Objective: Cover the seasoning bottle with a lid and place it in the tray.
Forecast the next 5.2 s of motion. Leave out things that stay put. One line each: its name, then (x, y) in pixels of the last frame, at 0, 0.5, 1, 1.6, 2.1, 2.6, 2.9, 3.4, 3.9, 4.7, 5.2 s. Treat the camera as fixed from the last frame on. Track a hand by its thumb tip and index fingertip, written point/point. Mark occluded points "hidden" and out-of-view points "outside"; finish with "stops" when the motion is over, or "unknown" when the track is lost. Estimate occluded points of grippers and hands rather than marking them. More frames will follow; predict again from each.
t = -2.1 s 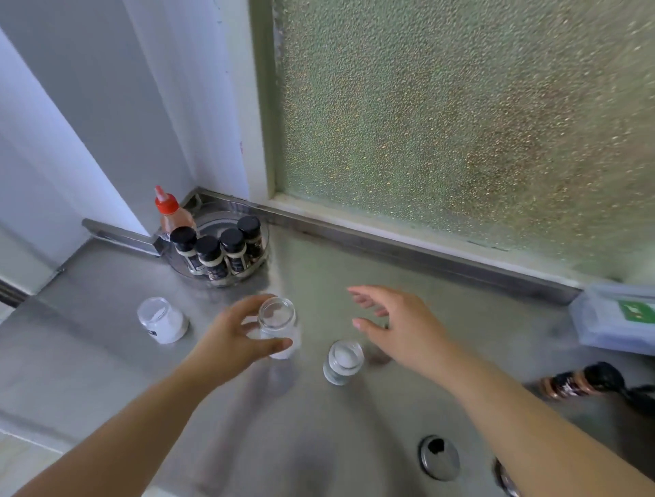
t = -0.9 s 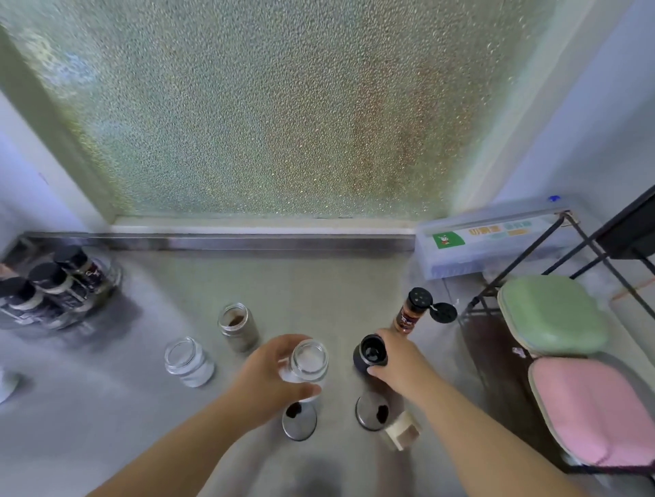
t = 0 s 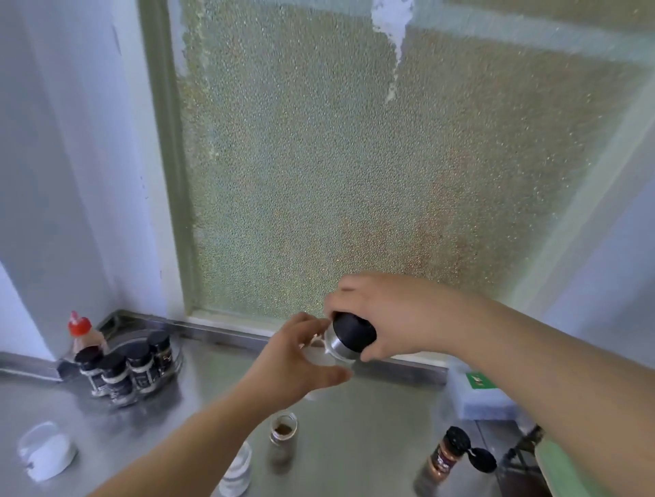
clear glass grinder bottle: (325, 354) (294, 340) (296, 335) (271, 299) (270, 302) (265, 302) (258, 307) (244, 316) (224, 311) (169, 336) (125, 309)
black grinder lid: (350, 334) (336, 315) (307, 255) (281, 222) (281, 225) (278, 227) (269, 232) (249, 238) (228, 233) (187, 295) (132, 279)
left hand: (358, 380)/(347, 340) (335, 361)/(325, 315) (313, 329)/(315, 299) (298, 277)/(277, 254) (295, 274)/(269, 258) (288, 279)/(266, 256) (283, 284)/(258, 261) (261, 296)/(249, 274) (238, 288)/(233, 271) (200, 344)/(171, 296) (2, 350)/outside
right hand: (357, 351)/(328, 314) (309, 334)/(327, 316) (298, 297)/(283, 195) (241, 256)/(293, 171) (228, 248)/(302, 165) (247, 262)/(279, 184) (249, 269)/(276, 189) (207, 276)/(252, 186) (209, 275)/(231, 181) (161, 339)/(169, 317) (112, 302)/(122, 285)

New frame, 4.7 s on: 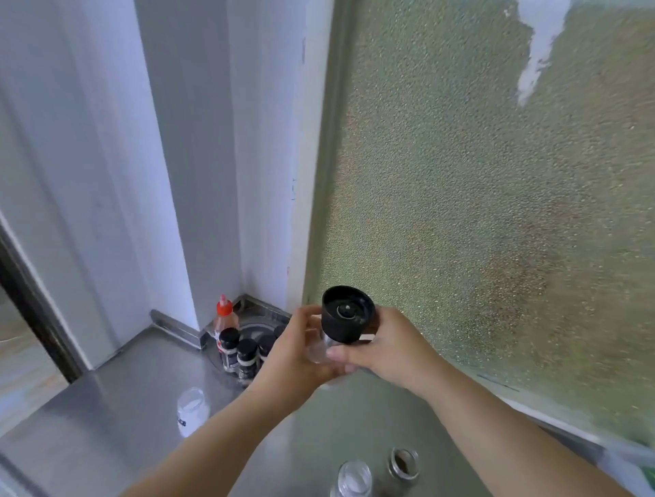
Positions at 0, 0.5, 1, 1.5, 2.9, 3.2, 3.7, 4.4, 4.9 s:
clear glass grinder bottle: (321, 348) (262, 302) (249, 334) (256, 335) stops
black grinder lid: (346, 313) (273, 276) (256, 318) stops
white seasoning bottle with black label: (192, 412) (192, 412) (192, 412) (192, 412) outside outside outside outside (521, 476)
beige plastic lid: hidden hidden hidden hidden outside outside outside outside (585, 478)
left hand: (362, 370)/(337, 313) (184, 327)/(182, 313) (171, 368)/(173, 357) (183, 379)/(186, 366) outside outside outside outside outside/(559, 454)
right hand: (328, 357)/(332, 334) (258, 296)/(265, 280) (245, 338)/(251, 323) (238, 317)/(241, 289) outside outside outside outside/(622, 490) outside/(554, 439)

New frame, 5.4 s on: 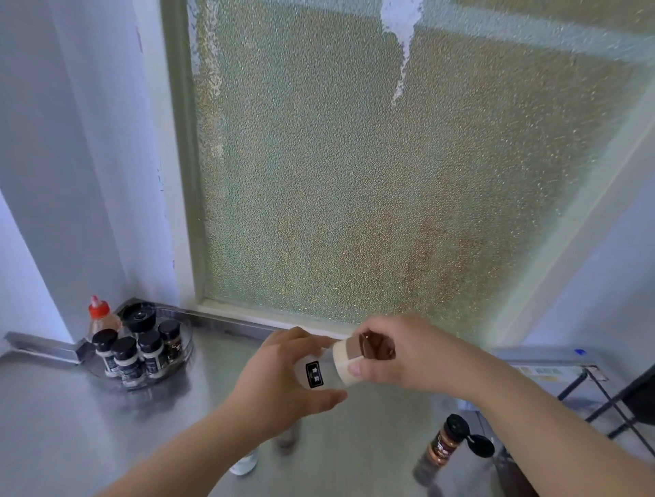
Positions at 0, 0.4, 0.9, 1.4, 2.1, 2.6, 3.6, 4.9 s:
white seasoning bottle with black label: (317, 372) (321, 364) (329, 356) (320, 360) (281, 355) (212, 367) (193, 349) (148, 361)
beige plastic lid: (357, 358) (369, 349) (369, 341) (360, 348) (313, 337) (235, 340) (203, 326) (143, 341)
left hand: (348, 401)/(339, 344) (347, 393)/(353, 357) (360, 384)/(355, 327) (355, 389)/(345, 330) (311, 376)/(301, 326) (242, 374)/(232, 341) (158, 395)/(165, 364) (162, 402)/(182, 376)
right hand: (344, 369)/(345, 345) (358, 385)/(340, 331) (340, 362)/(352, 341) (342, 350)/(349, 338) (300, 350)/(293, 310) (219, 356)/(213, 313) (190, 337)/(195, 312) (203, 359)/(207, 340)

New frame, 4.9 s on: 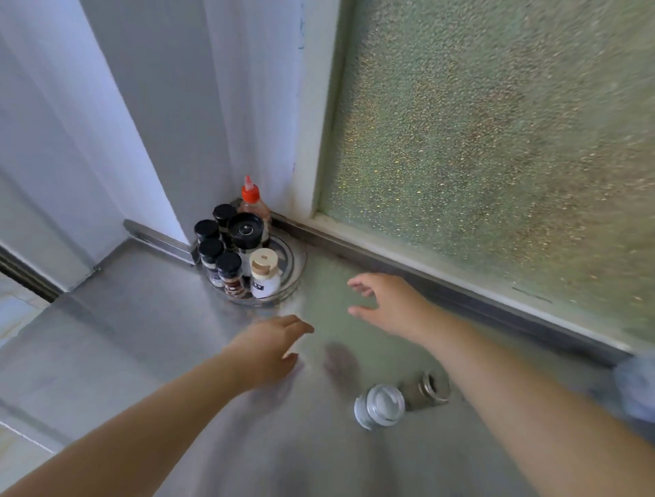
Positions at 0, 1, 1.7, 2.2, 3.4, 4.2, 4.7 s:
glass jar of white seasoning: (380, 407) (457, 474) (610, 461) outside outside (486, 353) (322, 301)
round metal shaker lid: hidden outside outside hidden hidden outside (357, 286)
left hand: (301, 349)/(317, 319) outside/(489, 464) outside outside outside (538, 418)/(520, 329) (365, 328)/(350, 279)
right hand: (347, 308)/(346, 281) outside outside outside outside (554, 428)/(492, 296) (330, 318)/(334, 272)

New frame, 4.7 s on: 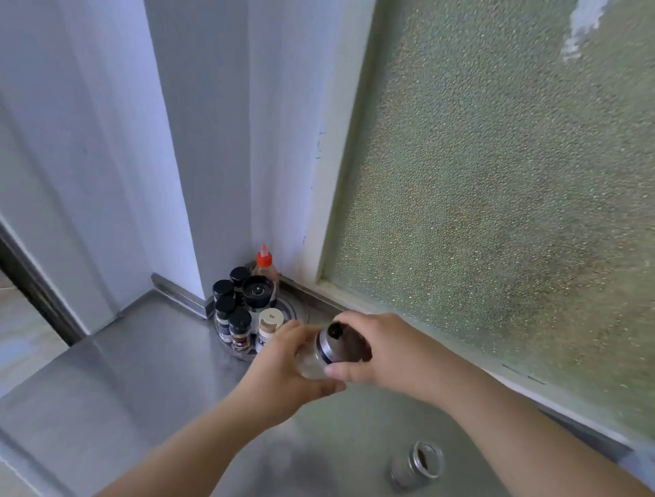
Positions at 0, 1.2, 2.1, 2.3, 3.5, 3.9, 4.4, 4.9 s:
glass jar of white seasoning: (314, 358) (287, 301) (250, 339) stops
round metal shaker lid: (341, 344) (293, 282) (250, 322) stops
glass jar of brown spice: (417, 464) (417, 464) (417, 464) (417, 464) outside outside outside (546, 493)
left hand: (349, 386)/(339, 341) (268, 311)/(272, 292) (333, 403)/(342, 373) (387, 466)/(395, 422) outside outside outside/(605, 475) outside/(609, 474)
right hand: (320, 372)/(327, 333) (289, 303)/(288, 274) (362, 384)/(361, 347) (427, 442)/(424, 404) outside/(583, 489) outside outside/(593, 457) outside

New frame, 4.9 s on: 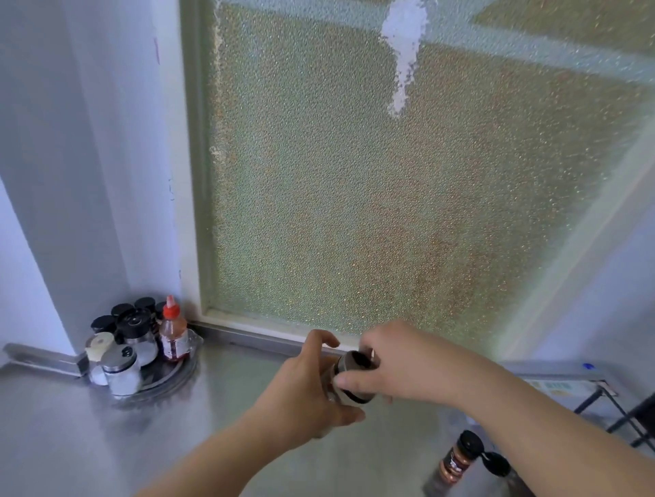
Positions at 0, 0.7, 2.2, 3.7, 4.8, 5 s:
glass jar of brown spice: (332, 389) (296, 361) (152, 365) hidden hidden hidden
round metal shaker lid: (355, 376) (311, 351) (169, 351) hidden hidden hidden
orange spice bottle with black flip cap: (457, 460) (457, 460) (457, 460) (457, 460) (451, 411) (409, 383)
left hand: (364, 416)/(342, 354) (323, 385)/(302, 318) (187, 378)/(159, 330) (366, 426)/(370, 400) (469, 429)/(465, 404) (427, 402)/(425, 377)
right hand: (334, 385)/(358, 368) (284, 348)/(317, 347) (143, 372)/(168, 345) (396, 421)/(402, 386) (495, 436)/(484, 421) (447, 396)/(438, 389)

